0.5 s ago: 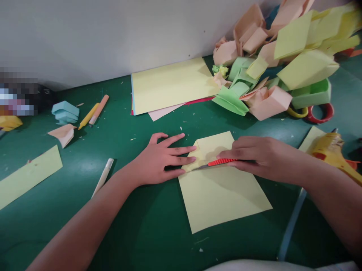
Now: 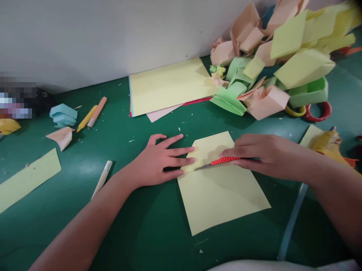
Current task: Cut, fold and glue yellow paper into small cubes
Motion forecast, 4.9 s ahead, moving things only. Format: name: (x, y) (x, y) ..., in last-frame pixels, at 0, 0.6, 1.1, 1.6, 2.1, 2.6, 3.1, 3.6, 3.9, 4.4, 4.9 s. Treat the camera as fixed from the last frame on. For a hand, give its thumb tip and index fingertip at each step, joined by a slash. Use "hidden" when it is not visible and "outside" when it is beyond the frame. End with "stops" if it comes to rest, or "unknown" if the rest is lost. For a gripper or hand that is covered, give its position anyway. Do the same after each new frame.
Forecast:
red utility knife: (225, 160) (229, 158) (232, 157) (235, 156) (237, 155) (252, 123) (235, 132) (241, 132) stops
right hand: (235, 163)/(219, 156) (239, 161)/(223, 155) (241, 161)/(226, 154) (245, 159)/(228, 153) (245, 158)/(229, 153) (249, 127)/(240, 120) (233, 141)/(230, 119) (212, 175)/(200, 147) (211, 177)/(201, 147) stops

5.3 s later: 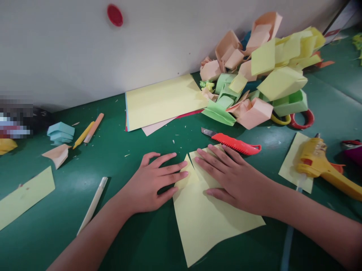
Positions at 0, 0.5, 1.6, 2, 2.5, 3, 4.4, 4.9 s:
left hand: (175, 185)/(188, 175) (175, 186)/(189, 174) (180, 188)/(186, 166) (173, 180)/(183, 161) (171, 179)/(186, 172) (172, 179)/(188, 172) (173, 182)/(187, 174) (172, 183)/(186, 175)

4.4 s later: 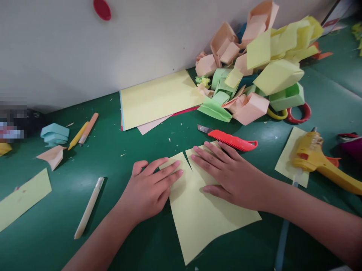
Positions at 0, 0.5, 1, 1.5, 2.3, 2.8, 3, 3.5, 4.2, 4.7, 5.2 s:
red utility knife: (230, 140) (230, 140) (230, 140) (230, 140) (230, 140) (226, 138) (227, 139) (214, 162) (214, 167) (210, 173) (210, 177)
yellow paper sheet: (208, 202) (208, 201) (208, 200) (208, 200) (209, 200) (214, 191) (213, 185) (210, 189) (210, 190) (208, 191) (207, 193)
left hand: (169, 181)/(183, 173) (168, 182)/(182, 174) (169, 173)/(167, 160) (177, 186)/(188, 172) (175, 191)/(188, 174) (174, 196)/(187, 176) (174, 195)/(187, 177) (172, 211)/(187, 186) (173, 211)/(187, 188) (171, 189)/(184, 180) (177, 198)/(185, 181)
right hand: (203, 189)/(192, 158) (203, 189)/(192, 158) (203, 189)/(192, 158) (203, 189)/(193, 157) (205, 188)/(193, 157) (228, 149)/(220, 126) (233, 143)/(223, 126) (213, 165)/(199, 157) (216, 168)/(198, 160) (221, 176)/(199, 165) (224, 184)/(201, 168)

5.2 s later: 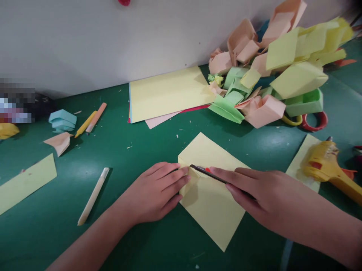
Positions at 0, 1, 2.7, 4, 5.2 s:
red utility knife: (218, 176) (216, 181) hidden (220, 152) (224, 150)
yellow paper sheet: (213, 192) (215, 192) (215, 191) (203, 187) (198, 195)
left hand: (182, 194)/(190, 178) (189, 204)/(194, 180) (184, 192)/(195, 176) (173, 175)/(183, 158) (179, 186)/(183, 164)
right hand: (232, 185)/(210, 167) (240, 203)/(216, 179) unknown

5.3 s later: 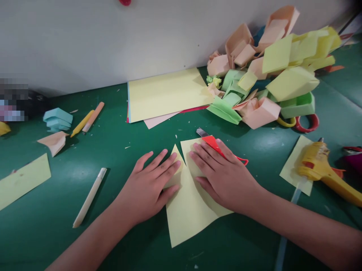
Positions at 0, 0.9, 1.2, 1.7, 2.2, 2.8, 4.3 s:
left hand: (176, 184)/(183, 164) (168, 173)/(181, 163) (167, 172)/(172, 153) (162, 169)/(164, 152) (161, 168)/(159, 171) (166, 167)/(167, 163) (167, 165)/(166, 156)
right hand: (198, 176)/(191, 154) (202, 191)/(184, 181) stops

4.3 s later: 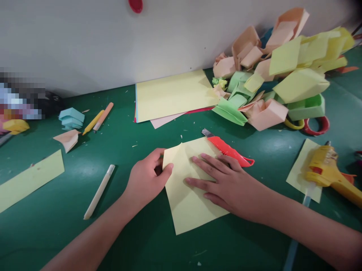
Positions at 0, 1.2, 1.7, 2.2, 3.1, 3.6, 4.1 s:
small yellow paper square: hidden (176, 162) (177, 162) (174, 161) (171, 158) (169, 155) (170, 160)
left hand: (172, 164)/(171, 154) (174, 163)/(175, 152) (174, 164)/(175, 153) (173, 163)/(172, 151) (170, 160)/(167, 145) (167, 158)/(164, 144) (169, 170)/(169, 145)

